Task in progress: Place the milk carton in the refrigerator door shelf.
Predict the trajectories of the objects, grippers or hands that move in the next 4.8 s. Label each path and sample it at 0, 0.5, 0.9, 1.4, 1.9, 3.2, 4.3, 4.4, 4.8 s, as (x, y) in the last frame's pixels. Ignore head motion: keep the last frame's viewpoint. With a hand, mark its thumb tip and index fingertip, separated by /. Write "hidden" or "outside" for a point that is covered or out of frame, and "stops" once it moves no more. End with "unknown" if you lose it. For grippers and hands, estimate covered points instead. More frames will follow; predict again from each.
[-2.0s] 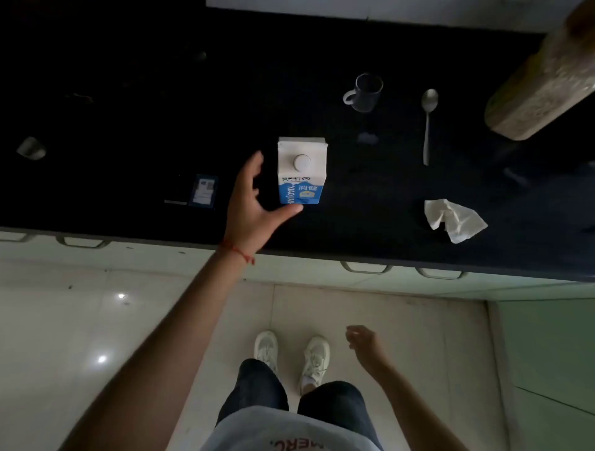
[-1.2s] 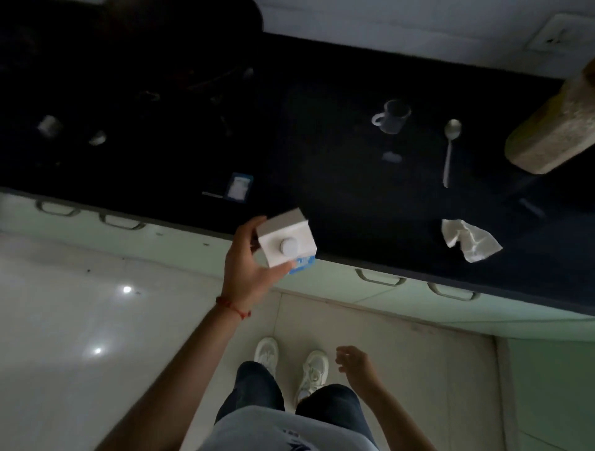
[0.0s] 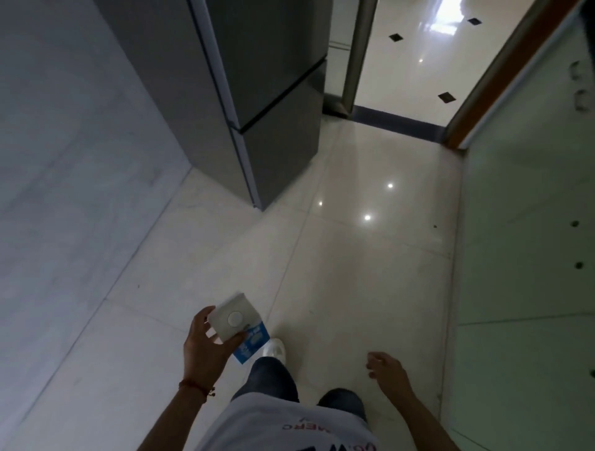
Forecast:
white and blue milk carton: (240, 326) (204, 216) (172, 163) (158, 92) (155, 31) outside outside outside outside
gray upper refrigerator door: (265, 51) (265, 51) (265, 51) (265, 51) outside outside outside outside outside
left hand: (240, 337)/(216, 310) (206, 226)/(184, 208) (178, 174)/(150, 160) (162, 103)/(142, 86) (162, 51)/(142, 19) outside outside outside outside
right hand: (368, 358)/(365, 361) (321, 261)/(320, 266) (273, 151)/(273, 155) (191, 5)/outside outside outside outside outside outside

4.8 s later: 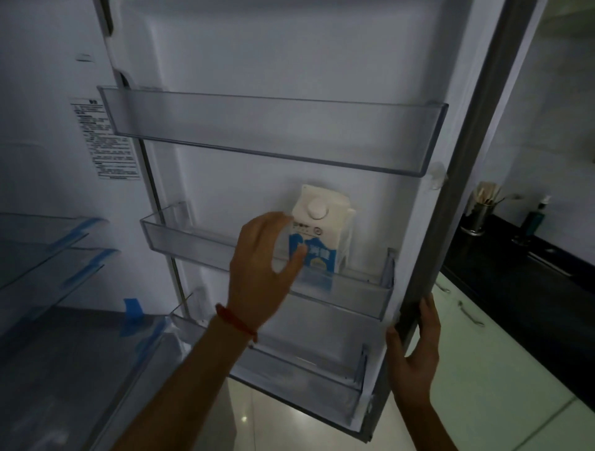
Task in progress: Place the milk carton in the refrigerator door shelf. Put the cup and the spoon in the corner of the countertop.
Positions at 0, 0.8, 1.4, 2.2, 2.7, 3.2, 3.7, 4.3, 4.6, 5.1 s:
gray upper refrigerator door: (297, 181) (307, 238) (35, 360) outside outside outside hidden hidden hidden hidden
left hand: (305, 243)/(287, 216) (242, 401)/(238, 348) unknown
right hand: (390, 324)/(421, 298) (411, 397)/(446, 357) outside outside outside unknown

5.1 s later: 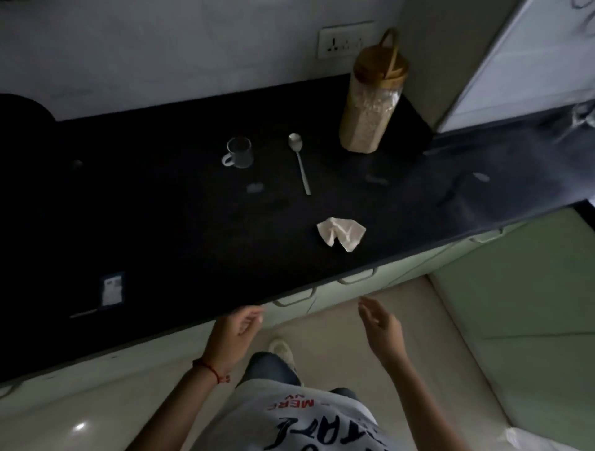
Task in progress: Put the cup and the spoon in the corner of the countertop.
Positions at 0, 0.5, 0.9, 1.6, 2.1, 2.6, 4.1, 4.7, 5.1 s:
long metal spoon: (300, 162) (300, 162) (303, 166) (306, 185) (317, 191) (292, 211) outside outside outside
small glass cup with handle: (239, 153) (239, 153) (239, 153) (239, 153) (245, 152) (222, 177) outside outside hidden
left hand: (259, 318)/(264, 311) (242, 263)/(232, 254) (239, 252)/(234, 258) (228, 173)/(218, 169) (233, 163)/(236, 167) (218, 199)/(227, 195) outside outside unknown
right hand: (359, 306)/(357, 297) (325, 186)/(322, 182) (291, 140)/(296, 128) (302, 148)/(300, 146) (313, 153)/(310, 150) (283, 171)/(278, 169) outside outside outside

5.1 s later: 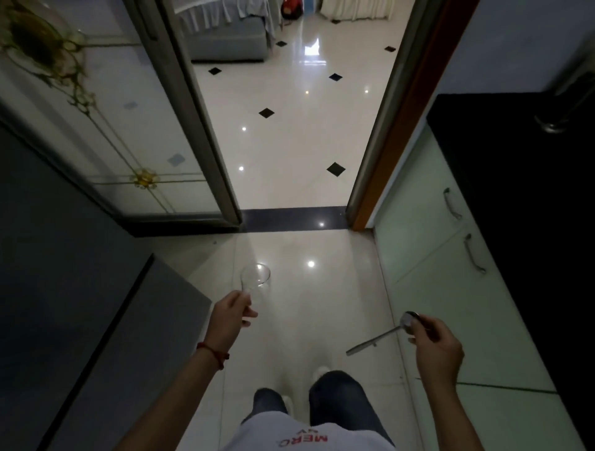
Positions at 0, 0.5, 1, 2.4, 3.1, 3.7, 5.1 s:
long metal spoon: (383, 335) (408, 220) (436, 186) outside (589, 78) outside outside
small glass cup with handle: (256, 280) (325, 171) (394, 111) (520, 81) (511, 86) (523, 93) (531, 99)
left hand: (246, 295)/(250, 305) (312, 187)/(318, 194) (377, 126)/(379, 131) (496, 94)/(499, 98) (487, 98)/(492, 100) (501, 105)/(503, 106) (512, 140)/(512, 146)
right hand: (409, 316)/(411, 314) (430, 199)/(431, 195) (472, 171)/(472, 167) outside outside (520, 140)/(537, 141) (530, 190)/(549, 197)

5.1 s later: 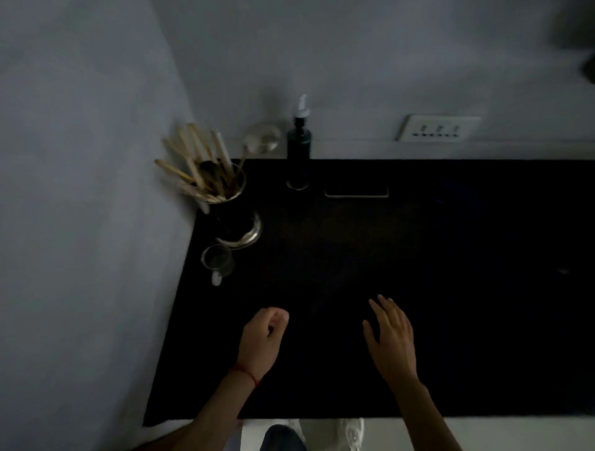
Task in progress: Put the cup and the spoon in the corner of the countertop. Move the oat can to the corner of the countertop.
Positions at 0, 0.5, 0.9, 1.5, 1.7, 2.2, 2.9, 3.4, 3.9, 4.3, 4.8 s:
left hand: (283, 314)/(290, 314) (486, 429)/(499, 449) outside outside outside outside outside outside outside outside outside
right hand: (363, 320)/(371, 298) outside outside outside outside outside outside outside outside outside outside

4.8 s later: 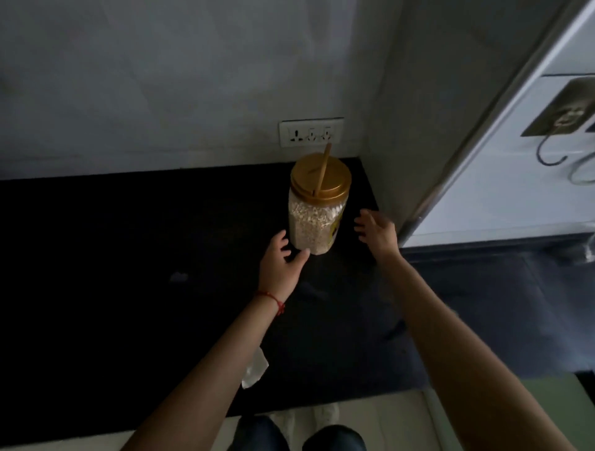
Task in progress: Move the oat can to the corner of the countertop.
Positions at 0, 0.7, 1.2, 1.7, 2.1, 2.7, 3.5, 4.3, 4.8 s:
oat jar with gold lid: (317, 206) (318, 210) (318, 211) (291, 224) (172, 336) outside hidden hidden outside
left hand: (307, 248)/(284, 229) (338, 235)/(289, 206) (332, 226)/(289, 199) (295, 215)/(264, 210) (141, 337)/(131, 329) outside unknown
right hand: (362, 212)/(357, 213) (353, 194)/(343, 196) (354, 189)/(337, 190) (315, 213)/(316, 189) (181, 326)/(181, 278) outside unknown

